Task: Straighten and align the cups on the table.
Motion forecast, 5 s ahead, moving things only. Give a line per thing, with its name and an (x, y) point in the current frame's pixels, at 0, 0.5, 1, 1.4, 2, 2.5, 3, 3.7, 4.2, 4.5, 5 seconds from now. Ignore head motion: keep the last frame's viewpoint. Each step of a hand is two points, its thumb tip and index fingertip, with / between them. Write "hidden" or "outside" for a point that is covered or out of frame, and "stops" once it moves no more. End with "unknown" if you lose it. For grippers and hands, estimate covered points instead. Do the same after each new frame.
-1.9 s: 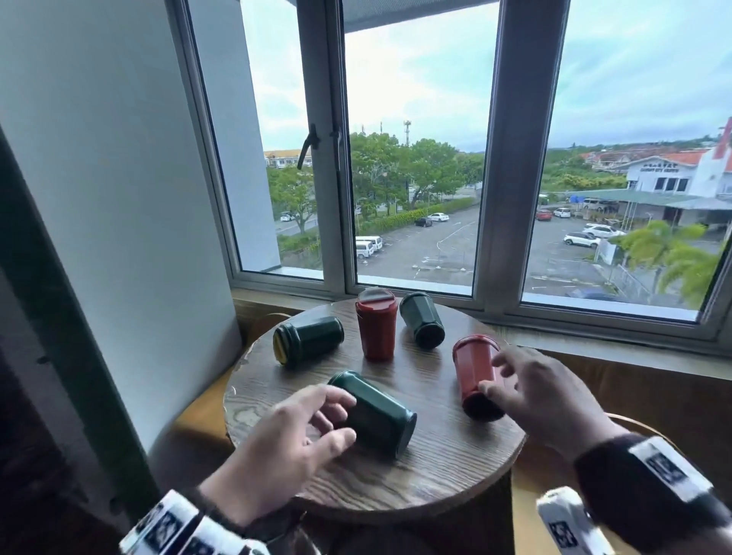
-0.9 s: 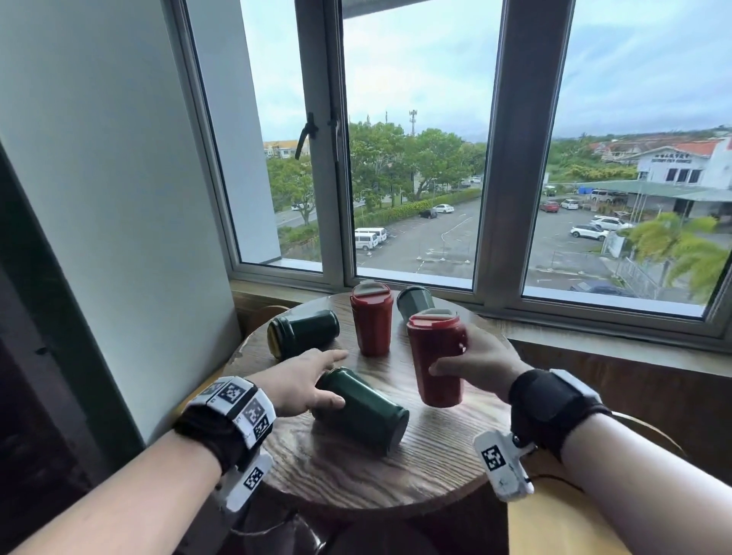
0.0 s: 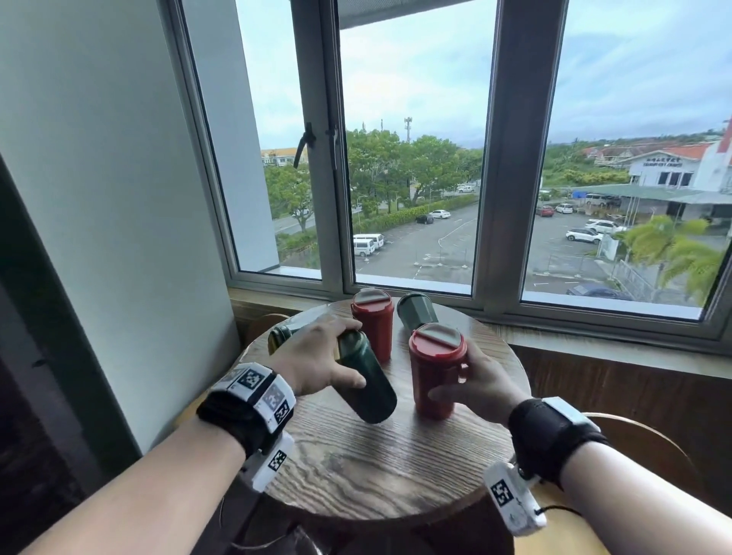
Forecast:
red cup with grey lid flap: (437, 371) (437, 370) (437, 370) (437, 370) (437, 370) (437, 370) (437, 370) (437, 370) (437, 370) (435, 371) (421, 360)
green cup with yellow lid flap: (363, 377) (382, 387) (382, 383) (382, 381) (378, 384) (375, 383) (375, 383) (375, 383) (375, 383) (377, 383) (365, 370)
green cup with yellow lid flap: (417, 311) (417, 311) (417, 311) (423, 308) (438, 308) (431, 306) (425, 309) (427, 305) (440, 292) stops
green cup with yellow lid flap: (281, 336) (281, 336) (281, 336) (281, 336) (281, 336) (311, 340) (309, 333) (335, 323) (377, 290) stops
left hand: (365, 382)/(360, 322) (407, 385)/(388, 328) (412, 381)/(389, 325) (409, 362)/(389, 326) (405, 363)/(387, 324) (312, 333)/(290, 310) (300, 350)/(285, 321) (339, 328)/(330, 297) (373, 315)/(363, 312) (402, 371)/(377, 327) (383, 366)/(361, 317)
right hand: (432, 403)/(442, 350) (490, 364)/(484, 344) (415, 308)/(431, 313) (416, 314)/(423, 313) (435, 338)/(438, 310) (434, 337)/(427, 307) (429, 338)/(424, 305) (431, 338)/(426, 308) (444, 306)/(445, 304) (449, 361)/(415, 320) (427, 357)/(415, 310)

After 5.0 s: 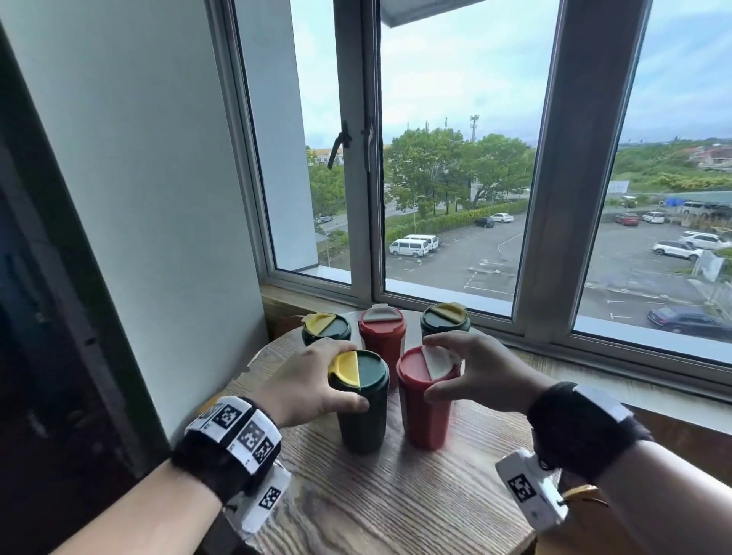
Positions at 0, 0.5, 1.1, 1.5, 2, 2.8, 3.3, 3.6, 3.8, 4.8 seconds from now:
green cup with yellow lid flap: (445, 325) (445, 325) (445, 325) (440, 331) (437, 328) (438, 328) (440, 329) (441, 329) (443, 331) (413, 335)
green cup with yellow lid flap: (326, 332) (326, 332) (326, 332) (324, 343) (298, 325) (302, 339) stops
red cup with grey lid flap: (382, 335) (382, 335) (382, 335) (382, 335) (382, 335) (382, 335) (382, 335) (383, 333) (382, 334) (360, 338)
left hand: (371, 404)/(359, 340) (366, 396)/(357, 338) (348, 314)/(339, 299) (333, 350)/(324, 308) (308, 326)/(297, 293) (371, 322)/(389, 289) (387, 338)/(391, 304) (383, 335)/(384, 303) (384, 310)/(368, 315) (340, 324)/(340, 335)
right hand: (427, 399)/(423, 339) (420, 395)/(421, 339) (435, 328)/(437, 319) (448, 342)/(444, 300) (446, 338)/(446, 303) (450, 339)/(445, 304) (450, 338)/(448, 302) (440, 339)/(449, 307) (448, 310)/(459, 318) (432, 319)/(434, 324)

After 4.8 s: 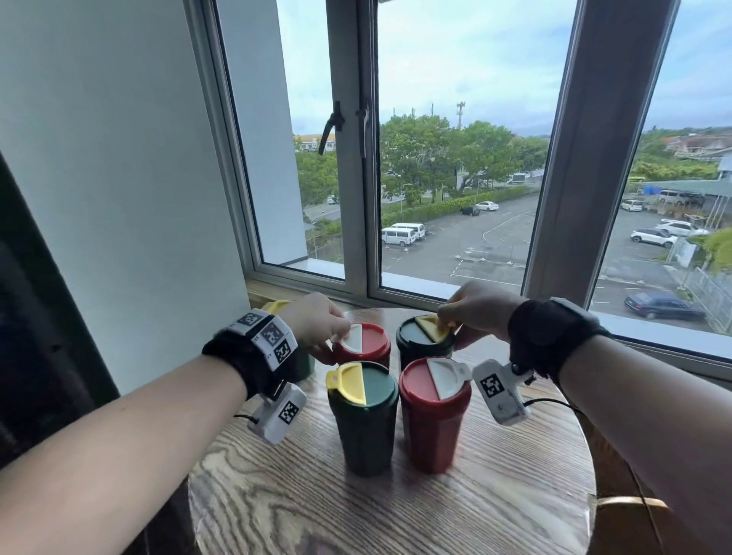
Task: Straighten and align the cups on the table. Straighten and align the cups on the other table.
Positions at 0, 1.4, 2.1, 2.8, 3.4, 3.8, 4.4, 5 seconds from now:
green cup with yellow lid flap: (296, 358) (296, 358) (295, 335) (385, 309) (387, 316) (387, 313) (387, 313) hidden
left hand: (340, 333)/(341, 345) (335, 304)/(330, 311) (300, 309)/(286, 302) (385, 301)/(384, 288) (387, 313)/(390, 300) (375, 295)/(366, 291) unknown
right hand: (443, 324)/(446, 330) (431, 325)/(444, 340) (430, 358)/(424, 338) (429, 359)/(423, 332) (429, 358)/(422, 332) (433, 353)/(433, 319) unknown

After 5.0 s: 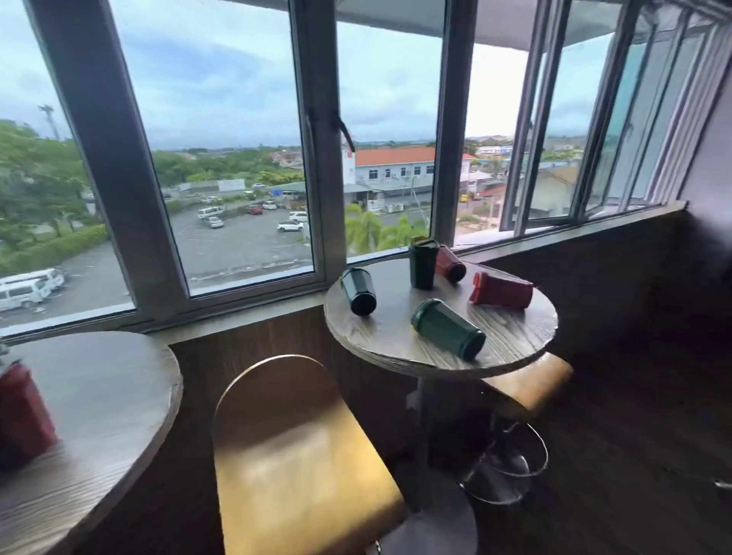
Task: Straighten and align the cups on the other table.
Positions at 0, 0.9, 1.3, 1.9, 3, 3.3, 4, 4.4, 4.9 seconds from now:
green cup with yellow lid flap: (448, 330) (448, 330) (448, 330) (448, 330) (448, 298) (456, 281) (457, 290) stops
red cup with grey lid flap: (501, 291) (501, 291) (501, 291) (501, 291) (502, 294) (502, 294) (496, 289) (477, 281) (478, 281)

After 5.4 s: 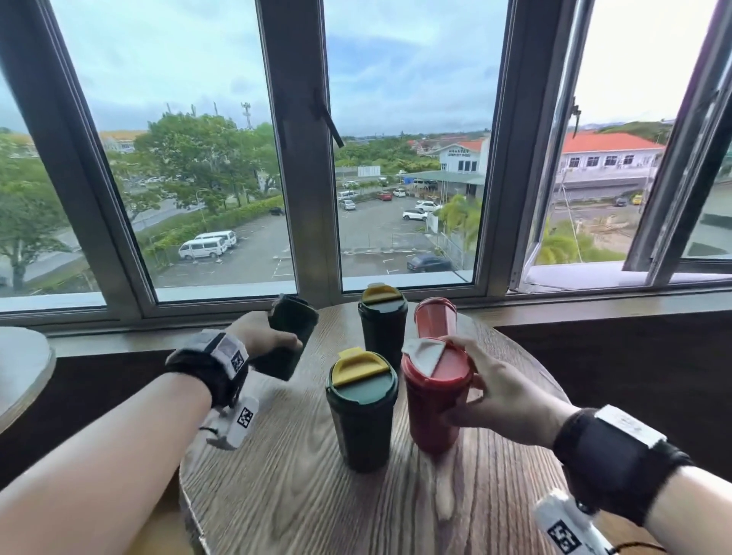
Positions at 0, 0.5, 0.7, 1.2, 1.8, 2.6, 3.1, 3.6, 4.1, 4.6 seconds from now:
green cup with yellow lid flap: (285, 338) (318, 353) (317, 354) (347, 337) (355, 334) stops
red cup with grey lid flap: (436, 318) (436, 318) (436, 318) (436, 318) (441, 327) (449, 324) (451, 311) stops
left hand: (300, 349)/(286, 342) (326, 386)/(324, 345) (337, 383)/(325, 342) (329, 344)/(309, 311) (329, 340)/(305, 311) (329, 332)/(294, 304) (378, 408)/(385, 350) (379, 416)/(375, 342) (384, 413)/(367, 347) (369, 333)/(352, 317)
right hand: (444, 423)/(438, 341) (445, 423)/(438, 342) (449, 423)/(439, 342) (443, 300)/(458, 301) (418, 310)/(445, 306) (454, 312)/(449, 284) (446, 391)/(398, 345) (461, 398)/(409, 346) (459, 398)/(417, 334) (441, 341)/(420, 310)

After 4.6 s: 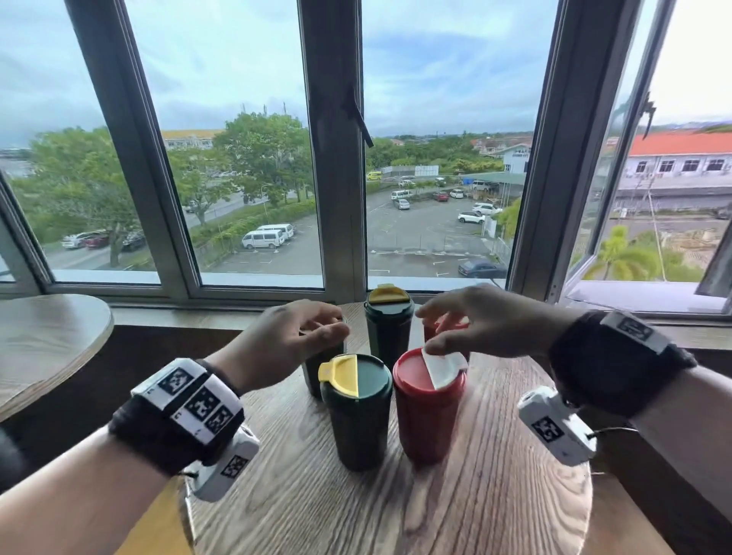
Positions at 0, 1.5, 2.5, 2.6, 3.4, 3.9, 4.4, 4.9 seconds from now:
green cup with yellow lid flap: (321, 362) (312, 336) (337, 333) (337, 333) (354, 333) (353, 334) (354, 333) (355, 327)
red cup with grey lid flap: (446, 332) (446, 332) (441, 326) (436, 326) (413, 333) stops
green cup with yellow lid flap: (389, 322) (389, 322) (389, 322) (389, 322) (389, 322) (389, 322) (389, 322) (372, 302)
left hand: (348, 332)/(344, 315) (327, 323)/(328, 300) (324, 341)/(329, 313) (328, 342)/(329, 314) (345, 347)/(355, 320) (346, 347)/(349, 317) (347, 340)/(348, 315) (347, 341)/(346, 312)
right hand: (425, 349)/(415, 315) (369, 300)/(349, 267) (455, 338)/(439, 301) (450, 338)/(434, 303) (431, 344)/(408, 312) (427, 344)/(406, 311) (410, 268)/(422, 272) (371, 276)/(360, 278)

